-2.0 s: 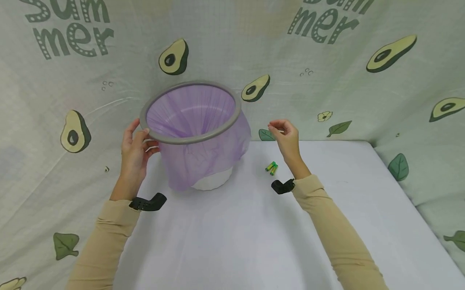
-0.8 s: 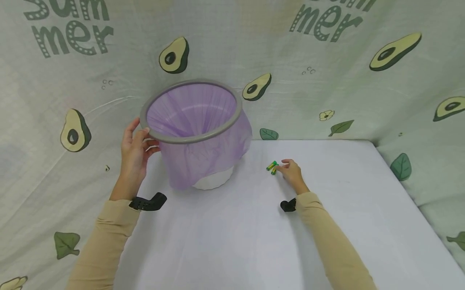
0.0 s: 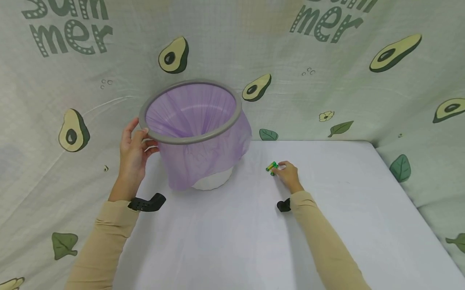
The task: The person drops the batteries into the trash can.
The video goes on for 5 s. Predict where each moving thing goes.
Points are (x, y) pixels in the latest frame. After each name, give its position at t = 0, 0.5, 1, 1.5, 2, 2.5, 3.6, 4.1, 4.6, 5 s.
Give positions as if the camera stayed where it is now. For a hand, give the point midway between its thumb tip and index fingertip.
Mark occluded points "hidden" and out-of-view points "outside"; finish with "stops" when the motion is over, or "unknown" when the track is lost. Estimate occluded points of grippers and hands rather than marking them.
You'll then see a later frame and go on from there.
green and yellow battery: (275, 170) (275, 169) (275, 170) (278, 175) (279, 174) (271, 157) (251, 120) (236, 107) hidden hidden
right hand: (279, 168) (278, 170) (278, 170) (279, 171) (280, 170) (275, 153) (257, 115) (242, 102) (240, 100) (249, 105)

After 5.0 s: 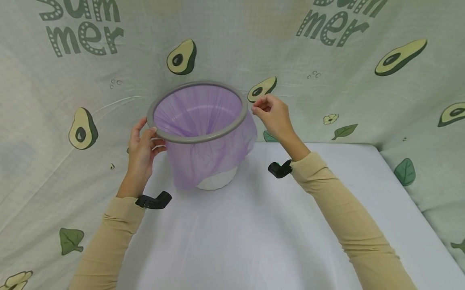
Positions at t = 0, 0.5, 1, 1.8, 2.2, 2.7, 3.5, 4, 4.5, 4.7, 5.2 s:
right hand: (256, 106) (273, 129) (276, 148) (280, 163) (278, 168) (279, 173) (280, 178) (279, 179) (281, 178) (281, 176) (280, 167)

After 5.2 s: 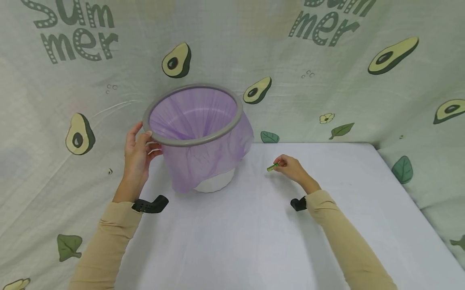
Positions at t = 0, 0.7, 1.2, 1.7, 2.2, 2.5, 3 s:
green and yellow battery: (273, 167) (263, 148) (255, 135) (236, 119) (210, 126) hidden hidden
right hand: (277, 167) (267, 147) (262, 131) (240, 115) (207, 121) (199, 126) unknown

